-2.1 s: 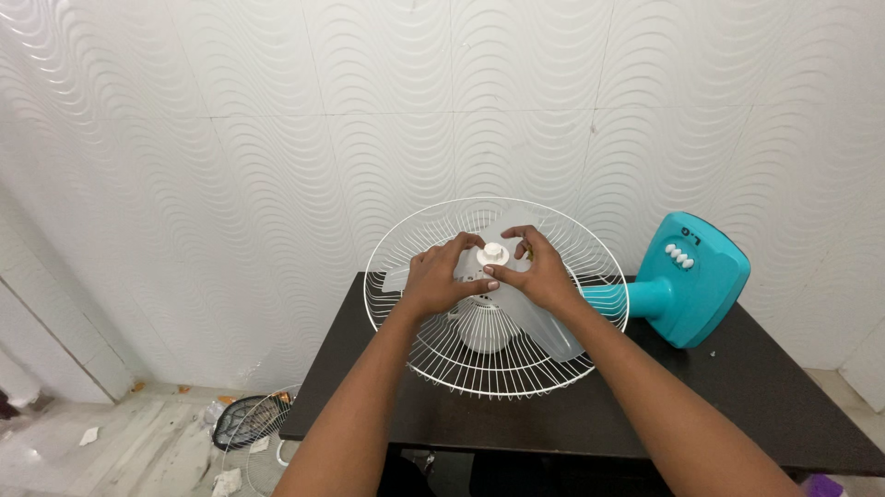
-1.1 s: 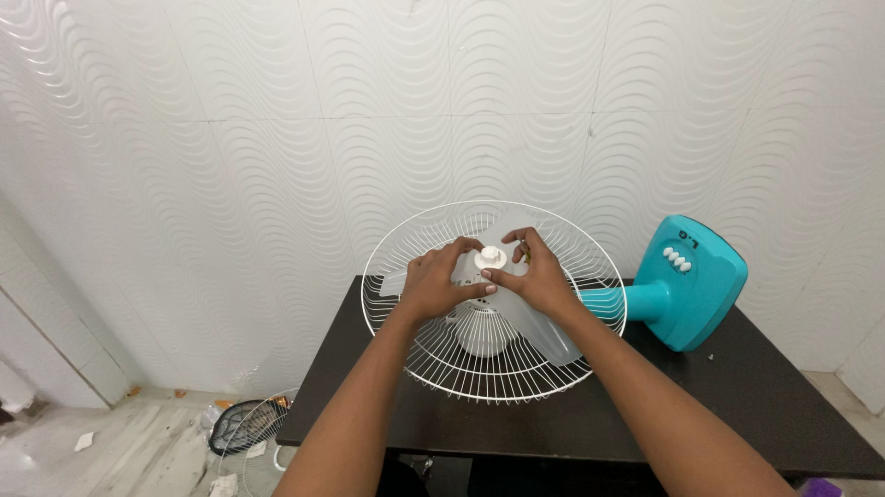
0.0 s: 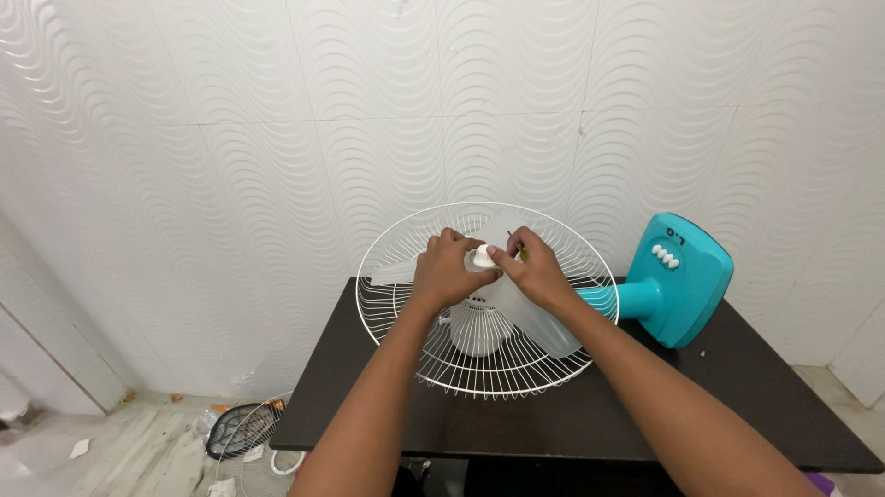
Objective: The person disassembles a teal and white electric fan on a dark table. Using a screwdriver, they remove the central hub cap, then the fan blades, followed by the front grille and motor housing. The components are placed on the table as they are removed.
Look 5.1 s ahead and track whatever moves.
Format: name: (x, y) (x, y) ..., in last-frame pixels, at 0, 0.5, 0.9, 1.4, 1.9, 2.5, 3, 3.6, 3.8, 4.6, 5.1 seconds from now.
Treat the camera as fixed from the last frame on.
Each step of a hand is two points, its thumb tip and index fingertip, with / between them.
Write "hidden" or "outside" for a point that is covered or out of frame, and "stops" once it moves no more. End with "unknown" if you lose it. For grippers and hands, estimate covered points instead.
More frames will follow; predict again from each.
white round hub cap: (483, 257) (485, 250) (484, 254) (482, 253) (489, 255) (487, 255) (483, 253) (487, 253) (487, 253) (449, 225) (454, 218)
translucent three-blade fan propeller: (489, 275) (489, 275) (489, 275) (489, 275) (489, 275) (489, 275) (489, 275) (491, 269) (492, 270) (488, 257) (490, 257)
small yellow-handled screwdriver: (521, 250) (519, 248) (520, 251) (521, 254) (522, 258) (511, 255) (502, 252) (518, 247) (521, 249) (529, 234) (534, 236)
left hand: (497, 278)/(479, 248) (498, 257)/(476, 240) (479, 252)/(472, 239) (492, 255)/(469, 245) (482, 243)/(471, 247) (472, 233)/(468, 244) (470, 242)/(470, 246) (501, 270)/(479, 249) (501, 271)/(477, 250) (472, 237)/(439, 221) (481, 231)/(453, 204)
right hand: (490, 251)/(509, 254) (495, 251)/(502, 246) (484, 269)/(496, 251) (494, 267)/(493, 250) (481, 276)/(501, 258) (479, 281)/(499, 237) (487, 261)/(498, 249) (491, 255)/(500, 246) (496, 246)/(503, 243) (501, 250)/(511, 267) (503, 250)/(508, 267)

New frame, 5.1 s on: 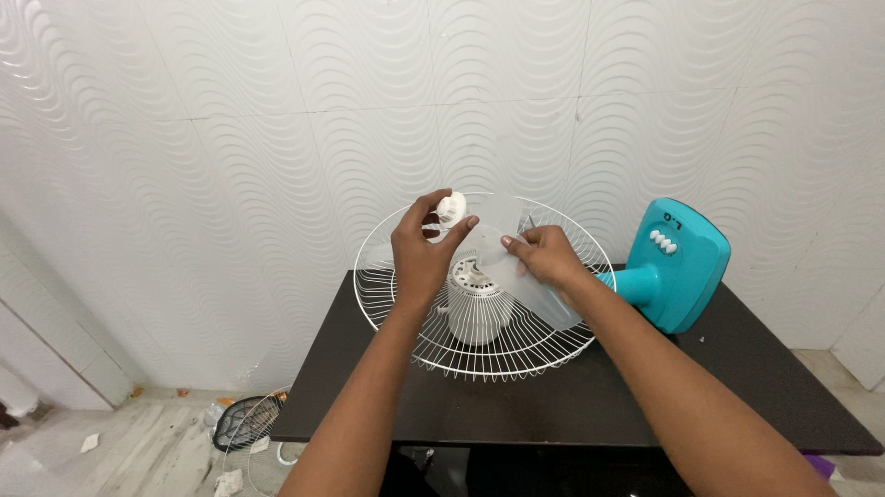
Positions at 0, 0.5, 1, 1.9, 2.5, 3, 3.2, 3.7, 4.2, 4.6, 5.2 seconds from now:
white round hub cap: (451, 208) (450, 209) (475, 210) (542, 229) (584, 281) (602, 249) (707, 187) (755, 311) (735, 333) (745, 331) (729, 315)
translucent three-blade fan propeller: (488, 247) (492, 245) (504, 227) (548, 217) (589, 252) (613, 215) (724, 148) (739, 316) (720, 328) stops
small yellow-handled screwdriver: (532, 225) (534, 223) (555, 210) (579, 226) (613, 292) (630, 269) (743, 215) (793, 305) (778, 318) (767, 327) (734, 314)
teal and white fan with wire grille: (478, 305) (478, 305) (478, 305) (478, 305) (491, 303) (481, 298) (458, 285) (447, 287) (452, 286) (464, 289) (462, 287)
left hand: (479, 221)/(450, 194) (475, 216)/(448, 203) (480, 203)/(476, 199) (533, 228)/(527, 229) (502, 448)/(529, 372) (466, 396)/(484, 369) (449, 373)/(454, 346) (440, 363)/(441, 327) (443, 362)/(446, 346) (437, 353)/(457, 337) (446, 351)/(457, 336)
right hand: (501, 240)/(507, 257) (505, 239)/(511, 245) (524, 228)/(527, 237) (541, 225)/(537, 244) (583, 278)/(577, 282) (599, 244)/(594, 248) (706, 185)/(697, 194) (753, 310)/(767, 330) (733, 330)/(742, 344) (739, 328)/(756, 335) (721, 325)/(735, 307)

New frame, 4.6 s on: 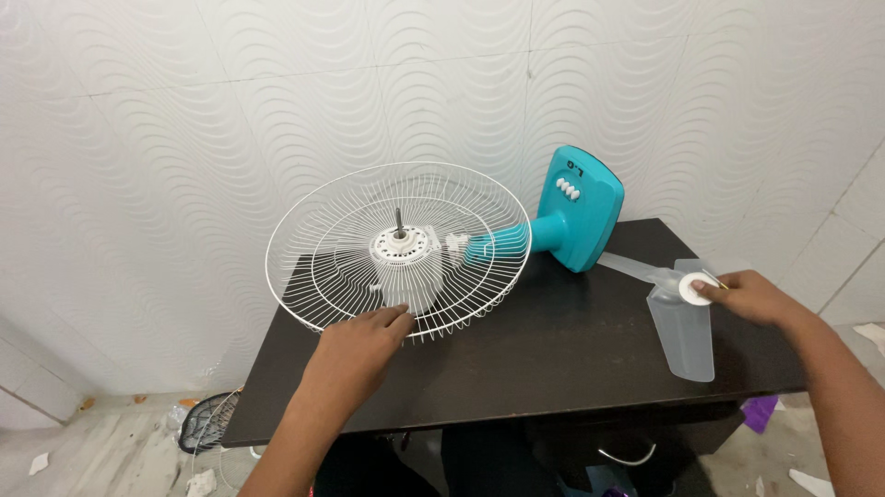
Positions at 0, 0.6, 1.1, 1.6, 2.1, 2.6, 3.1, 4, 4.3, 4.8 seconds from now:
white round hub cap: (697, 287) (679, 273) (683, 285) stops
small yellow-handled screwdriver: (718, 282) (685, 271) (592, 269) (476, 241) (461, 237) (447, 234) (435, 231) (434, 230) hidden hidden
left hand: (384, 336)/(404, 318) (392, 333)/(403, 317) (427, 311)/(402, 294) (406, 248)/(396, 228) (411, 252)/(397, 231) (409, 249)/(392, 232) (413, 254)/(387, 240) (417, 251)/(403, 229) (407, 250)/(395, 239) (402, 251)/(393, 245)
right hand: (691, 284)/(708, 290) (673, 283)/(686, 264) (566, 263)/(572, 257) (464, 252)/(486, 250) (418, 269)/(424, 233) (413, 268)/(418, 231) (413, 255)/(421, 230) (414, 258)/(434, 227) (416, 253)/(431, 228) (424, 253)/(429, 227)

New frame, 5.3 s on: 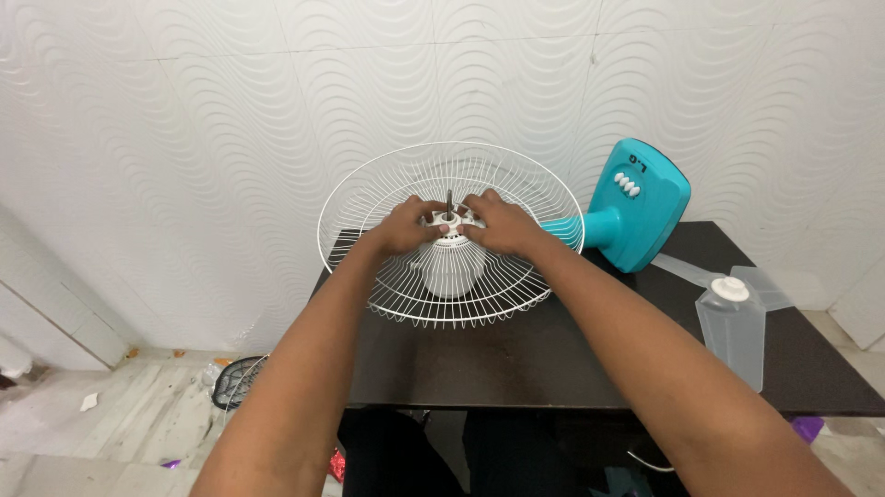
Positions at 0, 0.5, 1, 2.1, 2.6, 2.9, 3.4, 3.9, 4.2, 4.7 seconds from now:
left hand: (448, 232)/(447, 210) (462, 240)/(434, 218) (434, 226)/(435, 220) (439, 216)/(430, 220) (437, 215)/(434, 224) (436, 214)/(440, 212) (435, 214)/(440, 211) (435, 215)/(439, 214) (434, 212)/(433, 220) (441, 213)/(433, 225)

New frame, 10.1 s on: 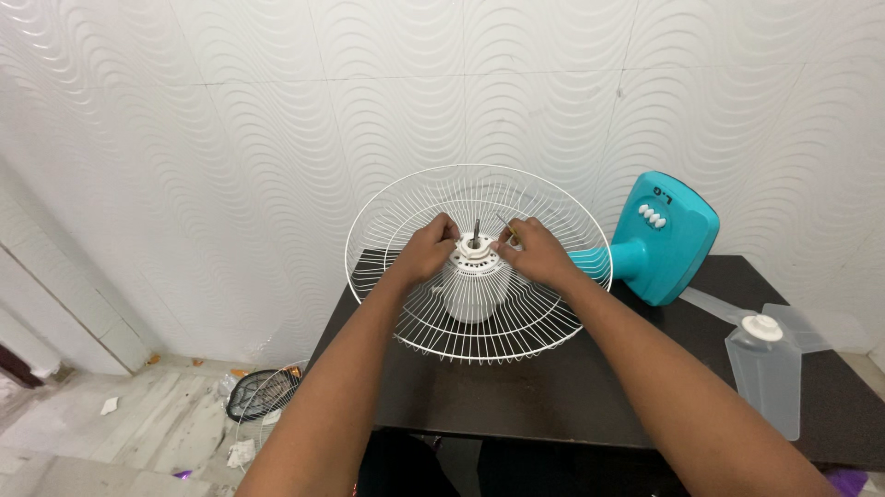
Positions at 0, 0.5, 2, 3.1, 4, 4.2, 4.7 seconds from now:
white plastic grille lock nut: (474, 246) (475, 247) (474, 246) (473, 237) (592, 217) (643, 255) (665, 356)
small yellow-handled screwdriver: (510, 231) (510, 229) (509, 231) (506, 230) (649, 238) (706, 270) (782, 335)
left hand: (453, 244)/(454, 240) (452, 244)/(453, 239) (450, 249)/(457, 235) (481, 252)/(465, 232) (608, 235)/(580, 206) (657, 277)/(635, 245) (675, 376)/(660, 337)
right hand: (489, 250)/(505, 241) (492, 241)/(505, 240) (493, 244)/(503, 240) (487, 254)/(487, 236) (609, 248)/(601, 211) (669, 276)/(658, 254) (758, 331)/(771, 322)

